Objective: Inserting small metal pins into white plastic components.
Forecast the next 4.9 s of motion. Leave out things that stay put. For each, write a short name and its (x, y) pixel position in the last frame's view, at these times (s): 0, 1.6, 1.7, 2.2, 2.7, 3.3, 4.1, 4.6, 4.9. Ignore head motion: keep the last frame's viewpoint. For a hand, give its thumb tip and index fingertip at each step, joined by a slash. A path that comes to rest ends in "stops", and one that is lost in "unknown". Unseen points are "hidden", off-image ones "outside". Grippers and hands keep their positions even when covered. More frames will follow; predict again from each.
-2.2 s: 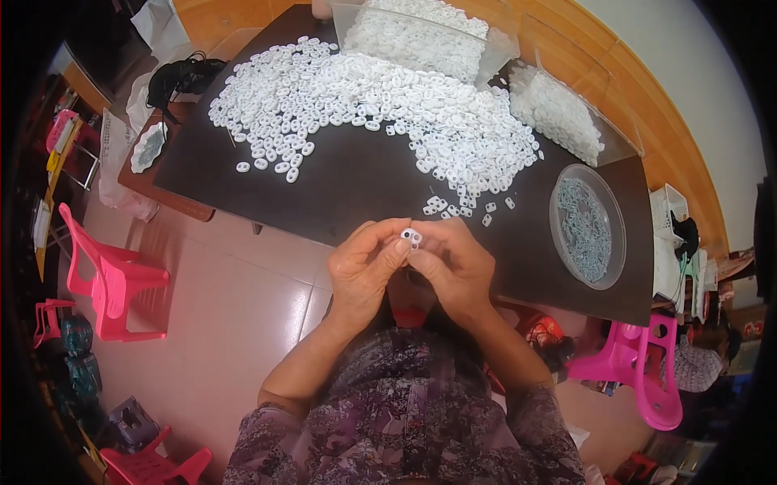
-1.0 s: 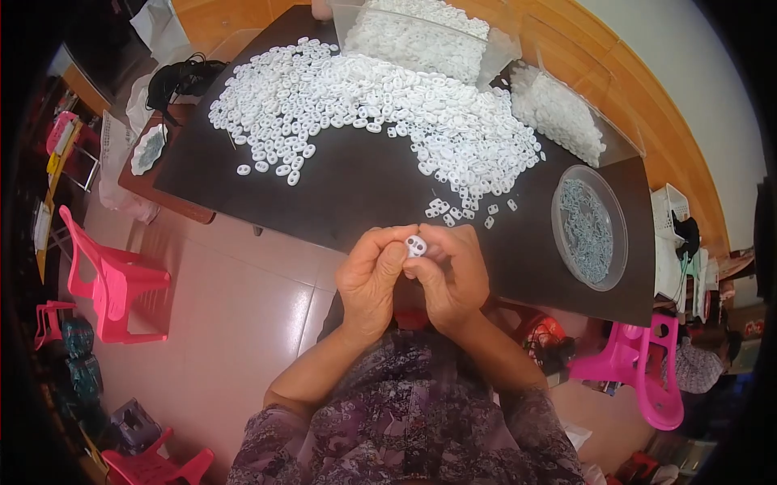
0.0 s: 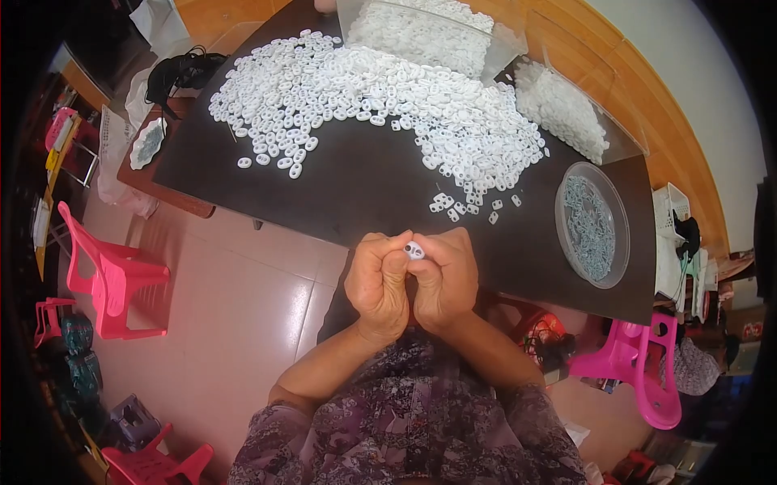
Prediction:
white plastic cord lock: (414, 250) (571, 13) (606, 43) hidden hidden hidden hidden hidden hidden
small white plastic insert: hidden hidden hidden hidden (435, 215) (448, 226) (411, 218) (400, 212) (399, 206)
left hand: (403, 252)/(405, 237) (413, 205)/(410, 195) (419, 203)/(418, 194) (430, 209)/(426, 203) (435, 218)/(429, 214) (444, 231)/(444, 218) (406, 215)/(408, 213) (394, 210)/(395, 210) (392, 203)/(394, 202)
right hand: (404, 256)/(420, 238) (577, 16)/(581, 14) (608, 42)/(612, 43) (550, 120)/(551, 115) (451, 206)/(451, 203) (455, 223)/(453, 215) (436, 181)/(440, 184) (440, 181)/(443, 182) (432, 177)/(436, 180)

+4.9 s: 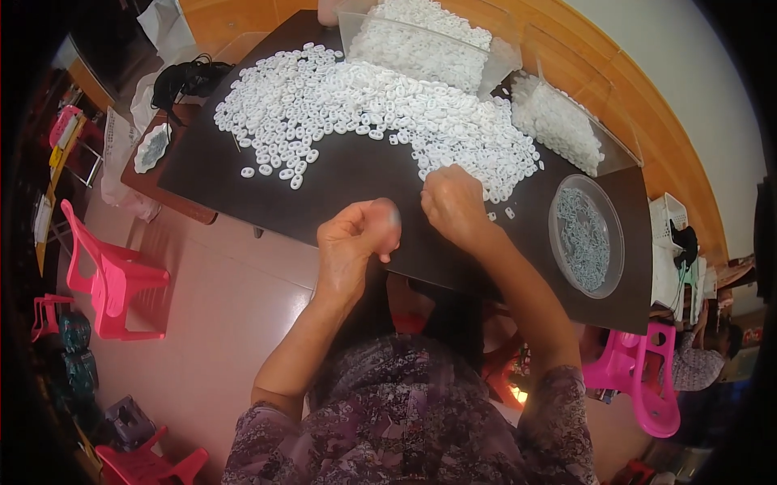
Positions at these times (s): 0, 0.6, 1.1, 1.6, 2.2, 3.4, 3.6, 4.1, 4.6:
small white plastic insert: (395, 218) (399, 224) (403, 231) (402, 234) (408, 238) (406, 242) (407, 242) stops
left hand: (388, 215)/(390, 214) (403, 225)/(402, 225) (412, 234)/(412, 221) (405, 238)/(408, 223) (407, 244)/(410, 228) (405, 244)/(407, 229) (406, 246)/(408, 230) (405, 245)/(409, 231) (410, 248)/(415, 234)
right hand: (427, 191)/(432, 194) (425, 226)/(427, 216) (421, 240)/(420, 233) (422, 241)/(422, 231) (422, 247)/(424, 230) (418, 248)/(420, 236) (422, 247)/(423, 233) (421, 247)/(422, 233) (426, 253)/(428, 233)

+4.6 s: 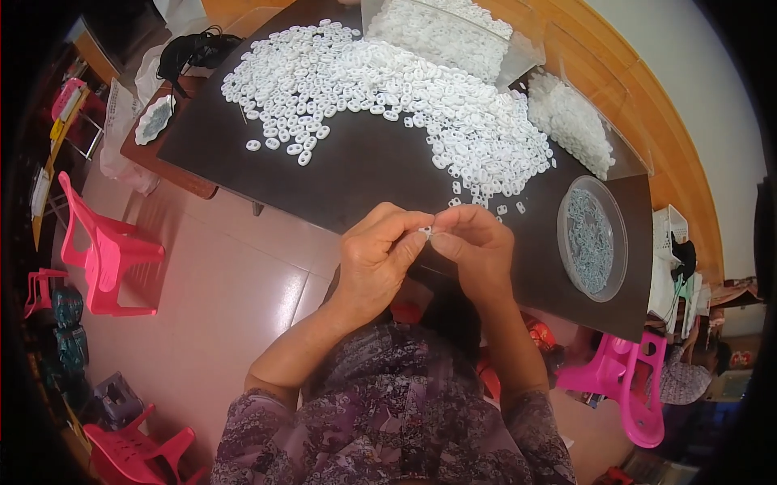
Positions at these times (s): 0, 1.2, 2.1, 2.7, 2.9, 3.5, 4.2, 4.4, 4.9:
small white plastic insert: (425, 230) (420, 229) (419, 226) (414, 215) (407, 212) (407, 211) (423, 212) (423, 213) (418, 218)
small metal pin: hidden hidden (428, 229) (424, 217) (416, 212) (417, 212) (433, 211) (433, 213) (425, 220)
white oval two-hole plastic shell: hidden hidden hidden hidden hidden (433, 183) (447, 202) (443, 205) (432, 213)
left hand: (423, 235)/(429, 220) (419, 236)/(421, 212) (419, 231)/(425, 215) (413, 219)/(416, 205) (407, 215)/(410, 201) (409, 214)/(409, 200) (425, 216)/(426, 202) (426, 218)/(426, 204) (422, 220)/(421, 209)
right hand: (438, 241)/(442, 221) (433, 236)/(433, 226) (517, 214)/(514, 210) (438, 167)/(447, 167) (437, 169)/(444, 172) (437, 190)/(447, 188) (458, 202)/(451, 196) (455, 209)/(448, 198) (440, 219)/(438, 205)

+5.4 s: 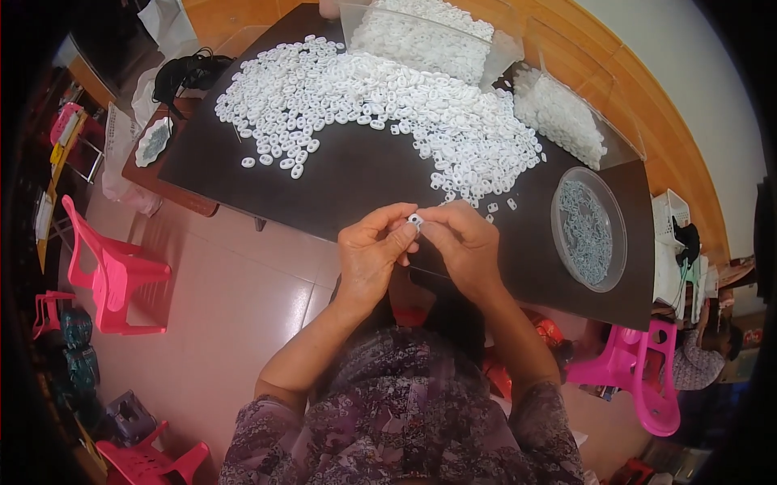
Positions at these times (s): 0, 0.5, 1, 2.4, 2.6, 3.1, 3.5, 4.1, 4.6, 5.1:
small white plastic insert: (413, 227) (417, 230) (418, 232) (419, 249) (418, 253) (416, 258) (413, 258) (407, 258) (407, 257) hidden
white oval two-hole plastic shell: (415, 219) (416, 222) (418, 222) (416, 238) (415, 241) (414, 246) (409, 248) (404, 249) stops
left hand: (413, 225)/(414, 208) (412, 224)/(413, 209) (413, 228)/(414, 209) (409, 246)/(407, 225) (407, 248)/(407, 226) (405, 253)/(405, 233) (402, 255)/(401, 234) (394, 255)/(393, 234) (391, 256)/(392, 236) (390, 249)/(393, 236)
right hand: (427, 229)/(423, 215) (421, 239)/(423, 212) (424, 238)/(425, 216) (413, 252)/(427, 228) (410, 255)/(424, 231) (404, 261)/(421, 236) (401, 261)/(416, 237) (396, 262)/(410, 236) (396, 259)/(411, 237) (395, 252)/(408, 233)

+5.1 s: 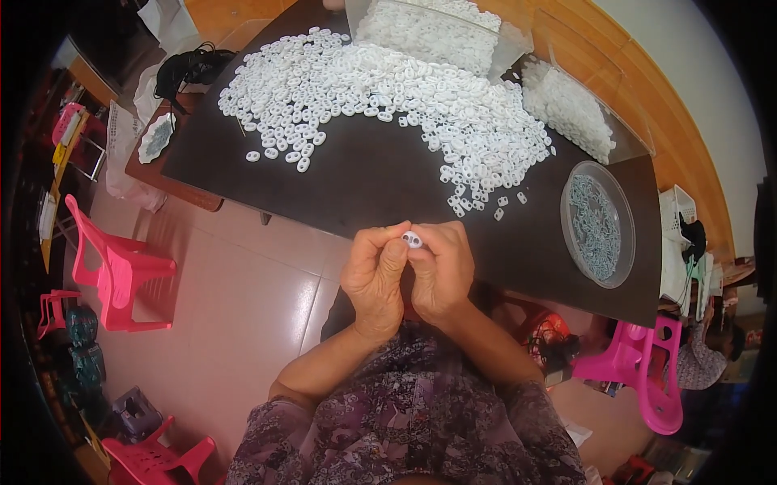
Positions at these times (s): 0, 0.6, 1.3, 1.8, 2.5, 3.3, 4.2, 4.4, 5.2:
white oval two-hole plastic shell: (412, 239) (417, 249) (580, 127) (623, 92) hidden hidden hidden hidden hidden
left hand: (399, 244)/(402, 231) (401, 251)/(407, 239) (428, 251)/(439, 236) (487, 401)/(489, 395) (500, 438)/(499, 438) (468, 354)/(463, 353) (444, 176)/(430, 175) (441, 174)/(428, 174) (420, 191)/(425, 193)
right hand: (405, 248)/(418, 228) (406, 257)/(423, 236) (495, 196)/(493, 195) (626, 89)/(626, 90) (613, 141)/(613, 134) (569, 222)/(572, 223) (574, 231)/(579, 232) (575, 224)/(577, 226) (580, 227)/(583, 227)

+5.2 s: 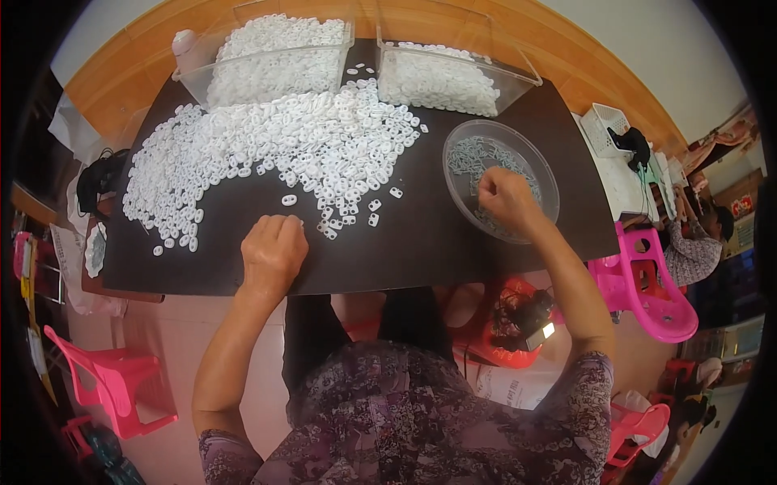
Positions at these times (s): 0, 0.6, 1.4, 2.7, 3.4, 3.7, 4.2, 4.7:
small white plastic insert: (301, 222) (313, 245) (329, 262) (330, 266) (328, 267) (327, 267) (327, 261) (324, 260)
left hand: (293, 228)/(295, 229) (314, 250)/(309, 244) (324, 259)/(322, 262) (326, 263)/(324, 265) unknown
right hand: (483, 192)/(487, 191) (482, 192)/(478, 184) (477, 202)/(478, 198) (483, 180)/(481, 180) (482, 196)/(485, 199) (475, 196)/(480, 197) (479, 193)/(483, 189) (372, 251)/(369, 244)

